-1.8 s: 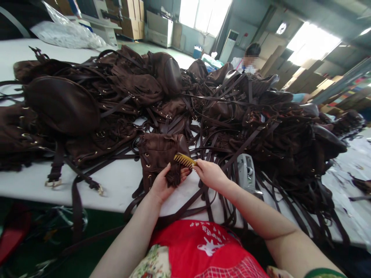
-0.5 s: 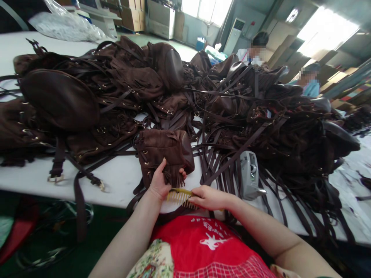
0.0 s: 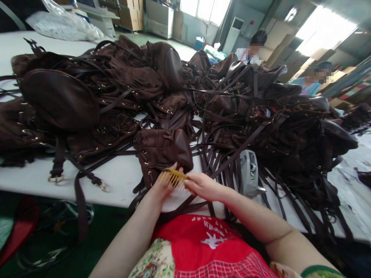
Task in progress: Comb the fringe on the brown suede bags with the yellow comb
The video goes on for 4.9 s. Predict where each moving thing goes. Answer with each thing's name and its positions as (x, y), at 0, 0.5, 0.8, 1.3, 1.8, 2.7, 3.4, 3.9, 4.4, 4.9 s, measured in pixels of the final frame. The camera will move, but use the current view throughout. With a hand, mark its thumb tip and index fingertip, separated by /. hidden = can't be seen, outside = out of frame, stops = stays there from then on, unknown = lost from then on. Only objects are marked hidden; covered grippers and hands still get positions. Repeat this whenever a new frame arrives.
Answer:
yellow wide-tooth comb: (176, 177) (177, 166) (182, 179) (175, 164) (173, 180) (192, 178) (186, 148) (163, 179) (172, 202) (190, 224)
brown suede fringed bag: (163, 153) (163, 152) (165, 152) (163, 152) (163, 154) (167, 158) (165, 162) (171, 159) (174, 162) (177, 163)
left hand: (177, 164)/(176, 168) (157, 163)/(177, 162) (162, 165)/(175, 162) (156, 165)/(173, 162) (151, 166)/(165, 159) (173, 174)/(170, 183) unknown
right hand: (183, 187)/(188, 193) (183, 172)/(188, 173) (186, 185)/(192, 188) (183, 172)/(186, 175) (179, 184)/(185, 186) (201, 193)/(200, 193) (188, 160)/(190, 157) (172, 180)/(178, 183) (178, 205)/(188, 200) (201, 226)/(209, 210)

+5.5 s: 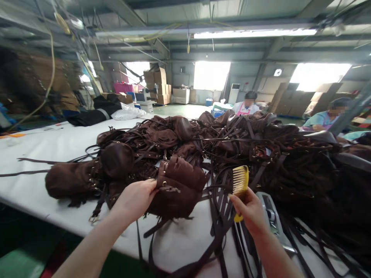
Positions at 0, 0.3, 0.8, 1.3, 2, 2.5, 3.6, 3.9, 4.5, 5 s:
yellow wide-tooth comb: (240, 185) (239, 185) (216, 212) (224, 185) (210, 174) (197, 191) (186, 190) (174, 220) (191, 191) (186, 200)
brown suede fringed bag: (179, 188) (141, 173) (190, 192) (192, 199) (190, 188) (187, 187) (184, 185) (186, 192) (182, 194) (181, 190)
left hand: (158, 189)/(161, 191) (162, 173)/(172, 175) (202, 223)/(205, 218) (178, 181)/(177, 178) (168, 195)/(170, 193) (176, 196)/(174, 191) (179, 187)/(185, 201) (185, 187)/(189, 190) (185, 197)/(192, 198) (175, 192)/(184, 194)
right hand: (229, 196)/(233, 192) (226, 194)/(230, 183) (211, 243)/(204, 217) (215, 191)/(218, 187) (211, 185)/(210, 177) (189, 197)/(191, 192) (175, 197)/(177, 198) (166, 237)/(168, 233) (196, 198)/(199, 203) (190, 207)/(195, 209)

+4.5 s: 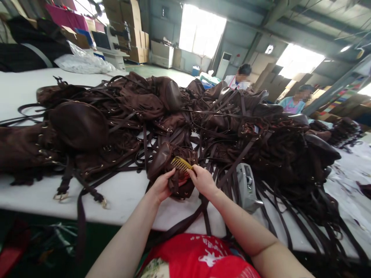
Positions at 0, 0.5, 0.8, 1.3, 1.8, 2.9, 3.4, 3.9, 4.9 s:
yellow wide-tooth comb: (183, 164) (177, 172) (179, 174) (179, 190) (170, 194) (176, 169) (175, 190) (173, 196) (171, 194)
left hand: (176, 170)/(183, 170) (165, 166)/(176, 167) (168, 169)/(177, 170) (175, 169)/(173, 177) (177, 168)/(176, 178) (162, 166)/(181, 170) (180, 179)/(184, 180) (178, 177)/(183, 176) (186, 177)/(183, 180)
right hand: (189, 170)/(191, 175) (182, 179)/(186, 180) (183, 181)/(187, 184) (178, 195)/(185, 197) (178, 202)/(185, 200) (181, 172)/(190, 172) (177, 192)/(187, 188) (176, 200)/(185, 198) (172, 203)/(181, 204)

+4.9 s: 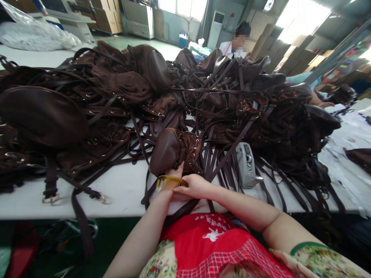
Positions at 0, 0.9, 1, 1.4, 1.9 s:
yellow wide-tooth comb: (172, 181) (177, 181) (175, 184) (177, 174) (181, 172)
left hand: (185, 163)/(182, 166) (174, 160)/(179, 162) (176, 162)/(178, 164) (176, 160)/(181, 161) (168, 156)/(184, 157)
right hand: (174, 191)/(183, 190) (181, 184)/(189, 186) (180, 190)/(189, 190) (181, 177)/(188, 179) (184, 178)/(192, 177)

